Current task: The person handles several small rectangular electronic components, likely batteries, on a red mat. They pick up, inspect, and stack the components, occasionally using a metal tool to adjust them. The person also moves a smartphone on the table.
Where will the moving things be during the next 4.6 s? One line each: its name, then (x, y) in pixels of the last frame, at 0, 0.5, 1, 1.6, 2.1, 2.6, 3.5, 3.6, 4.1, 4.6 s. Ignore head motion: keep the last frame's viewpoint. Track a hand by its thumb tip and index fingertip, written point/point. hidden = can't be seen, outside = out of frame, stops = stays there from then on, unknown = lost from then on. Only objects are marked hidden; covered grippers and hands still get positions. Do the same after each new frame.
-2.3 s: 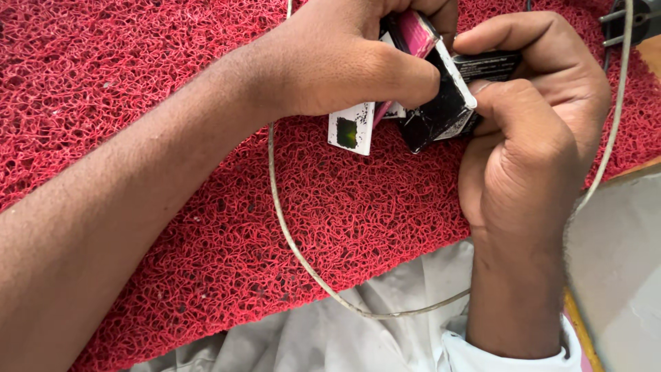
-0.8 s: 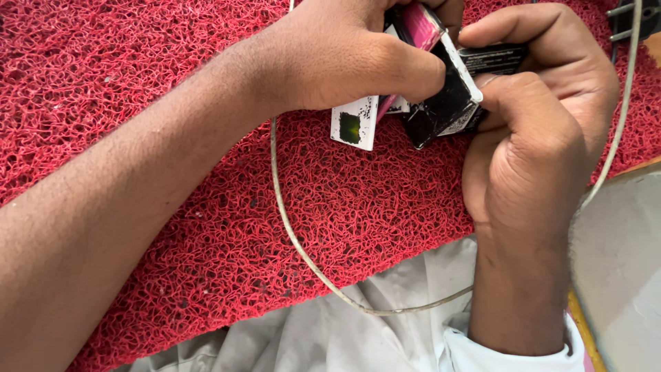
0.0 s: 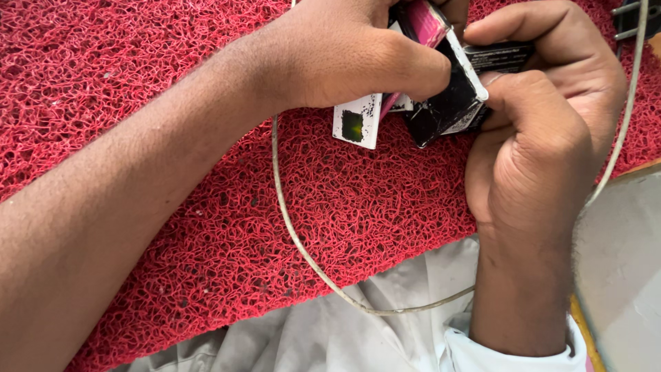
left hand: (434, 80)/(446, 49) (432, 78)/(420, 71) (435, 76)/(415, 83) (435, 81)/(416, 79) (431, 75)/(413, 76) (439, 73)/(458, 27) (439, 78)/(465, 40) (440, 78)/(468, 38) (428, 84)/(442, 50) (429, 89)/(445, 48)
right hand: (491, 92)/(489, 55) (491, 94)/(489, 54) (494, 90)/(490, 54) (494, 91)/(494, 56) (496, 90)/(492, 53) (498, 75)/(497, 49) (476, 62)/(486, 53) (476, 65)/(485, 53) (511, 63)/(502, 34) (429, 74)/(473, 47)

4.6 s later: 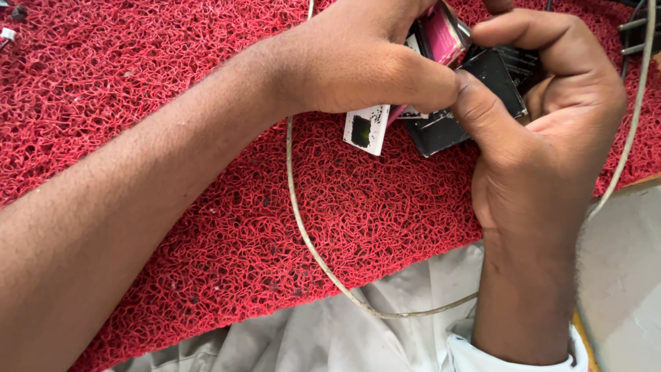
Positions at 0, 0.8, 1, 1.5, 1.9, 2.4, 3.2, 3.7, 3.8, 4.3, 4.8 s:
stack of phone batteries: (475, 74) (477, 78) (480, 85) (488, 94) (488, 108) (463, 58) (424, 89) (440, 115) (458, 98) (484, 104) (448, 81)
pink battery: (442, 37) (451, 35) (456, 41) hidden hidden hidden hidden (445, 84) (463, 65) (527, 54) (451, 32)
black battery with QR label: hidden hidden hidden hidden hidden hidden hidden hidden hidden (452, 61) (406, 34)
left hand: (442, 92)/(458, 52) (467, 99)/outside (466, 111)/(517, 1) (474, 112)/outside (497, 93)/outside (514, 46)/outside (446, 53)/outside (470, 100)/outside (486, 120)/outside (491, 165)/outside (443, 102)/outside
right hand: (443, 78)/(487, 52) (444, 70)/(484, 20) (447, 78)/(481, 31) (470, 76)/(475, 38) (567, 4)/(489, 13) outside outside/(433, 35) (527, 6)/(467, 28) (543, 18)/(483, 24) (582, 32)/(514, 26) (505, 62)/(498, 9)

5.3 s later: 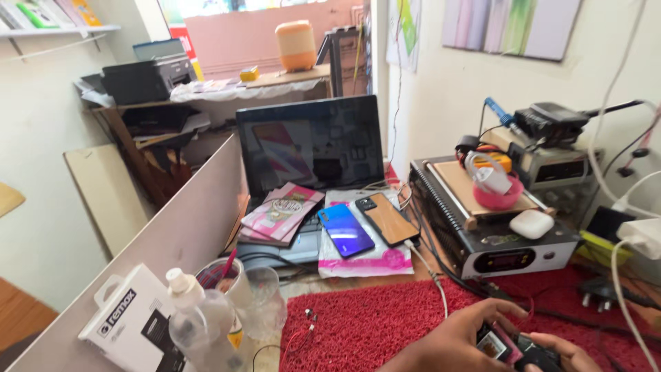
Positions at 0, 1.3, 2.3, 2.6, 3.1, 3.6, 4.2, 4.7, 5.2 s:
stack of phone batteries: (513, 349) (529, 343) (542, 359) (540, 358) (543, 361) (548, 367) outside outside outside
pink battery: (508, 345) hidden (524, 348) (521, 346) (520, 348) hidden hidden hidden hidden
left hand: outside/(520, 321) (520, 358)/(535, 317) outside/(553, 321) outside/(550, 324) outside/(552, 330) (522, 357)/(532, 303) (537, 363)/(546, 316) (579, 343)/(589, 337) (555, 334)/(572, 326)
right hand: (525, 356)/(525, 326) (538, 359)/(540, 314) outside/(543, 339) outside/(546, 346) (555, 371)/(554, 350) (569, 369)/(570, 352) outside/(555, 348) outside/(563, 362) outside/(546, 352)

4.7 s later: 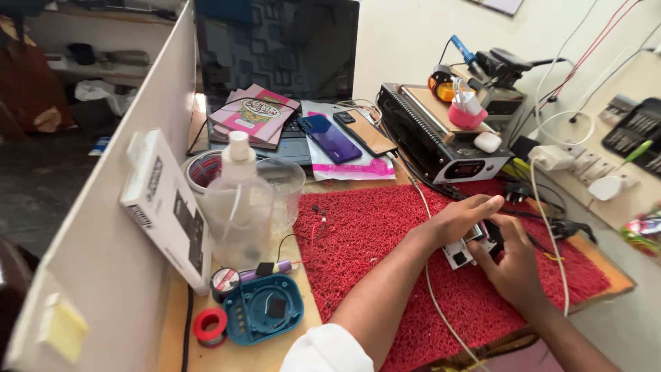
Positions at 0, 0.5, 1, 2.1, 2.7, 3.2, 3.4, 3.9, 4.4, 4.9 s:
stack of phone batteries: (482, 238) (482, 228) (461, 222) (458, 225) (457, 233) (471, 229) (484, 230) (493, 235) (489, 234) (488, 231)
white battery with green sticker: (456, 254) (456, 254) (456, 254) (456, 254) (456, 254) (456, 254) (456, 254) (456, 254) (456, 254) (443, 273)
black battery with QR label: hidden hidden hidden hidden (447, 234) (467, 233) (481, 238) (491, 243) stops
left hand: (499, 199)/(497, 200) (483, 198)/(489, 194) (469, 192)/(470, 179) (464, 201)/(468, 207) (469, 200)/(477, 196) (469, 191)/(477, 182) (479, 202)/(483, 191) (490, 249)/(498, 206) (483, 252)/(495, 220) (482, 246)/(497, 215)
right hand: (470, 243)/(488, 215) (465, 231)/(479, 209) (451, 231)/(451, 198) (502, 229)/(510, 222) (438, 263)/(479, 206) (454, 243)/(473, 204) (466, 243)/(484, 208) (478, 253)/(503, 204) (479, 264)/(487, 240) (451, 290)/(461, 258)

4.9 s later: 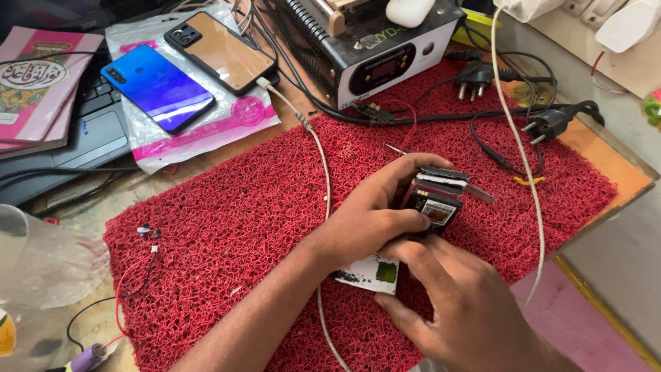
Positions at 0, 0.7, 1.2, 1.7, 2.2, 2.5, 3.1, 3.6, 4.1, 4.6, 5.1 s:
stack of phone batteries: (435, 196) (435, 199) (432, 195) (434, 198) (427, 198) (407, 201) (422, 203) (421, 204) (422, 199) (420, 195) (421, 193)
white battery with green sticker: (370, 274) (507, 178) (460, 176) (476, 178) (470, 186) (478, 196) (446, 206) hidden hidden hidden hidden
black battery with QR label: (435, 211) (435, 211) (433, 209) (436, 210) (426, 210) (409, 217) (424, 228) (426, 228) (430, 227) (457, 229) (494, 197)
left hand: (426, 223)/(449, 167) (436, 222)/(449, 168) (428, 232)/(438, 162) (425, 228)/(439, 159) (419, 227)/(431, 159) (409, 212)/(427, 166) (406, 223)/(431, 173) (407, 229)/(436, 167) (406, 232)/(439, 168) (410, 224)/(436, 163) (414, 220)/(431, 151)
right hand: (382, 301)/(392, 253) (531, 180)/(533, 163) (459, 201)/(457, 164) (481, 197)/(481, 165) (475, 200)/(489, 170) (497, 201)/(514, 171) (455, 231)/(462, 200) (446, 245)/(449, 212) (439, 247)/(451, 226) (472, 229)/(485, 207) (520, 229)/(503, 179)

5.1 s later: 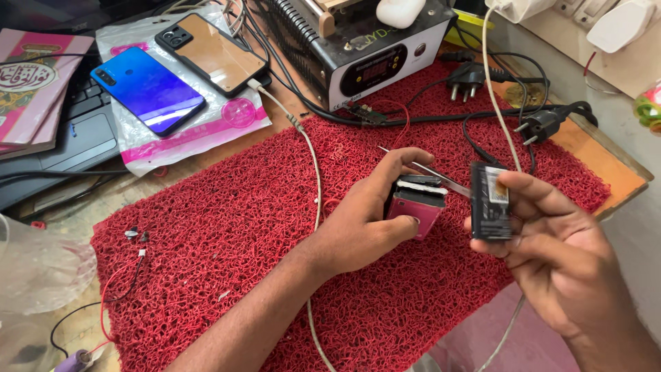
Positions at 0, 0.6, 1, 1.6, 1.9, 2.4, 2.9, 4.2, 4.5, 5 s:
pink battery: (415, 217) (414, 217) (414, 227) (412, 227) (414, 227) (415, 225) (413, 226) (421, 223) (443, 243) (485, 220)
black battery with QR label: (492, 202) (490, 201) (445, 206) hidden hidden hidden hidden hidden hidden hidden
left hand: (411, 226)/(428, 156) (410, 228)/(427, 160) (411, 236)/(434, 163) (409, 240)/(429, 159) (410, 241)/(431, 158) (412, 241)/(433, 160) (412, 239)/(433, 164) (415, 237)/(438, 157) (418, 209)/(437, 159) (421, 187)/(438, 176)
right hand: (518, 235)/(501, 184) (493, 219)/(479, 212) (449, 235)/(446, 210) (415, 254)/(442, 189) (414, 260)/(446, 193) (421, 251)/(446, 215) (420, 249)/(443, 207) (435, 255)/(454, 217) (455, 258)/(479, 223) (504, 234)/(494, 215)

